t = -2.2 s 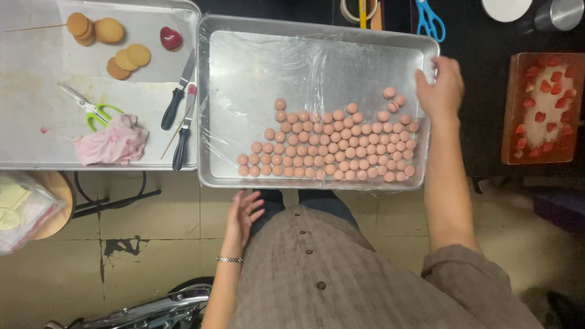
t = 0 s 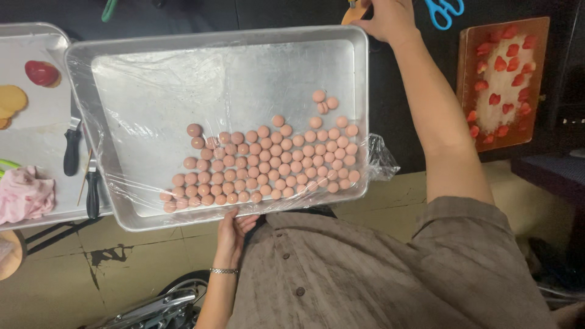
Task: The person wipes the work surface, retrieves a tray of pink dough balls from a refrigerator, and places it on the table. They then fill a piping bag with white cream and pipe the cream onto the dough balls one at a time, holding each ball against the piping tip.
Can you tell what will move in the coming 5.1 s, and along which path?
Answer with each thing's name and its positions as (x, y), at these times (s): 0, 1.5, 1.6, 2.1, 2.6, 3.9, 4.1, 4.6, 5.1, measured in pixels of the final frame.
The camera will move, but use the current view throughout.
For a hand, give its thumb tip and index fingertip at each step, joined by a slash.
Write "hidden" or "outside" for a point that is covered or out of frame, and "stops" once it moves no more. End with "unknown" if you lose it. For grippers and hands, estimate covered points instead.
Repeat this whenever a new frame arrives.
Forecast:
metal tray of pink dough balls: (224, 126) (233, 104) stops
orange oval scraper: (355, 13) (385, 41) (385, 41) (385, 41) (385, 41) hidden hidden hidden hidden
left hand: (235, 210)/(243, 208) (236, 186)/(253, 184) (243, 192)/(257, 192) (261, 198)/(260, 193) (102, 211)/(101, 211) outside outside outside outside
right hand: (348, 26)/(362, 4) (333, 96)/(325, 82) (326, 94)/(317, 82) (304, 75)/(298, 65) (235, 115)/(236, 112) (51, 154)/(42, 149) (27, 153)/(17, 149) outside outside

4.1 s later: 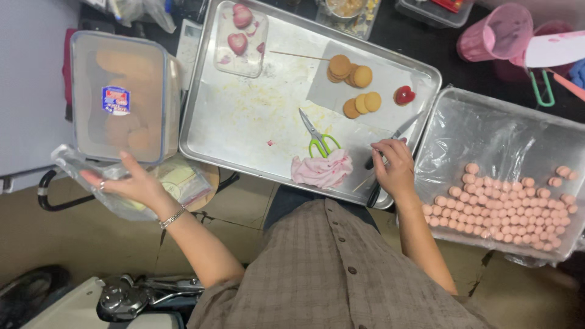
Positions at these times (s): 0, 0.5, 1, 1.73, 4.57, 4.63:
large plastic container with blue-rimmed lid: (119, 99) (120, 96) (113, 98) (124, 116) (156, 107) (154, 107)
left hand: (122, 148)/(77, 167) (123, 141)/(110, 139) (95, 139)/(98, 128) (112, 160)/(107, 147) (147, 157)/(130, 151) (145, 157)/(130, 150)
right hand: (375, 150)/(374, 146) (346, 148)/(343, 143) (342, 142)/(339, 137) (281, 120)/(277, 116) outside (185, 3)/outside

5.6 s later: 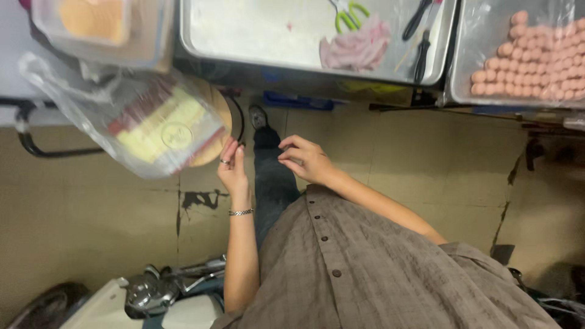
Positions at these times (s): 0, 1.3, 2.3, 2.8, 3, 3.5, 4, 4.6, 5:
piping bag of white cream: hidden hidden hidden hidden hidden (342, 111) (287, 55) (273, 31) (263, 42)
black dish with plastic bag of cream: hidden hidden hidden hidden (270, 113) (348, 114) (273, 48) outside (245, 6)
left hand: (239, 151)/(235, 143) (250, 88)/(241, 86) (242, 83)/(235, 79) (265, 93)/(256, 92) (279, 115)/(270, 111) (322, 127)/(325, 101) (249, 56)/(272, 36) (249, 33)/(245, 10) (200, 22)/(241, 3)
right hand: (283, 161)/(284, 157) (342, 196)/(341, 192) (325, 151)/(323, 147) (320, 151)/(317, 148) (326, 148)/(324, 143) (354, 135)/(360, 128) (387, 51)/(385, 57) outside outside

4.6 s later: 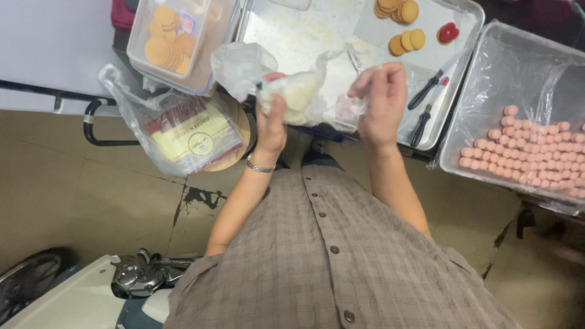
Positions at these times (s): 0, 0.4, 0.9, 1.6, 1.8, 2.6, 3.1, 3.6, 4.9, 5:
piping bag of white cream: (300, 96) (290, 104) (292, 106) (336, 106) (354, 105) (369, 113) (362, 128) (379, 163) (377, 132) (378, 136)
black dish with plastic bag of cream: (285, 93) (283, 98) (281, 98) (255, 104) (268, 80) (278, 66) stops
left hand: (281, 96)/(282, 75) (247, 84)/(280, 72) (259, 93)/(279, 79) (236, 96)/(242, 80) (260, 68)/(259, 62) (355, 140)/(354, 135) (352, 161)/(351, 156) (350, 179)/(343, 166) (330, 154)/(335, 140) (330, 154)/(335, 140)
right hand: (373, 72)/(373, 76) (362, 83)/(370, 66) (331, 83)/(340, 69) (346, 109)/(331, 88) (353, 122)/(349, 79) (352, 106)/(367, 113) (341, 146)/(344, 129) (362, 159)/(377, 162) (358, 140)/(365, 132) (355, 140)/(370, 138)

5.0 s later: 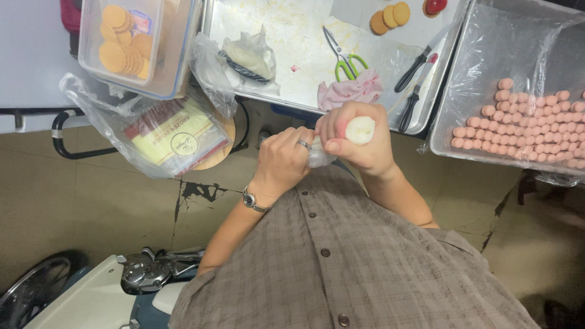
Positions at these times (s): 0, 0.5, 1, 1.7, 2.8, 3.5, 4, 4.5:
piping bag of white cream: (355, 133) (367, 153) (344, 147) (359, 166) (326, 132) (289, 119) (305, 121) (309, 118)
left hand: (309, 151)/(312, 137) (315, 153)/(315, 146) (312, 179)/(315, 164) (311, 172)/(311, 157) (308, 171)/(307, 164) (286, 159)/(286, 157) (299, 162)/(298, 147) (301, 160)/(301, 146)
right hand: (327, 143)/(343, 138) (342, 156)/(359, 158) (357, 188)/(335, 151) (339, 173)/(361, 170) (343, 139)/(312, 113) (364, 79)/(370, 94) (362, 93)/(365, 91) (331, 106)/(336, 86)

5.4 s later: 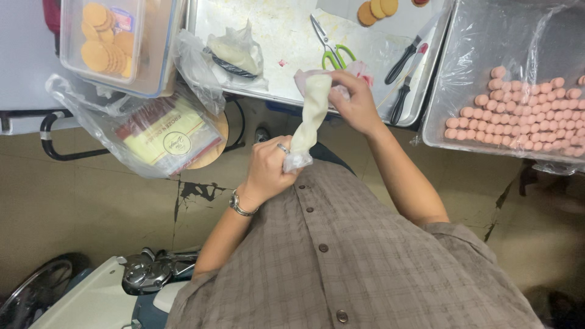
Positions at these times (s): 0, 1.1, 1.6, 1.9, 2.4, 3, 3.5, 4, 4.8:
piping bag of white cream: (310, 119) (303, 84) (285, 76) (285, 76) (285, 76) (285, 76) (285, 76) (284, 73) (335, 39)
black dish with plastic bag of cream: (234, 53) (234, 53) (232, 53) (230, 54) (246, 58) (251, 59) (218, 52) stops
pink cloth: (346, 80) (346, 80) (330, 82) (330, 82) (354, 84) (354, 84) (332, 86) (337, 88) (344, 92)
left hand: (302, 161)/(299, 145) (247, 86)/(231, 76) (233, 43)/(217, 43) (223, 49)/(220, 35) (241, 70)/(233, 46) (267, 79)/(252, 60) (227, 63)/(197, 46) (297, 108)/(292, 89) outside/(341, 1)
right hand: (322, 97)/(319, 80) (306, 84)/(310, 81) (321, 96)/(326, 79) (322, 90)/(326, 79) (272, 102)/(277, 65) (279, 91)/(288, 77) (337, 90)/(344, 75) (356, 106)/(376, 85) (334, 32)/(316, 33)

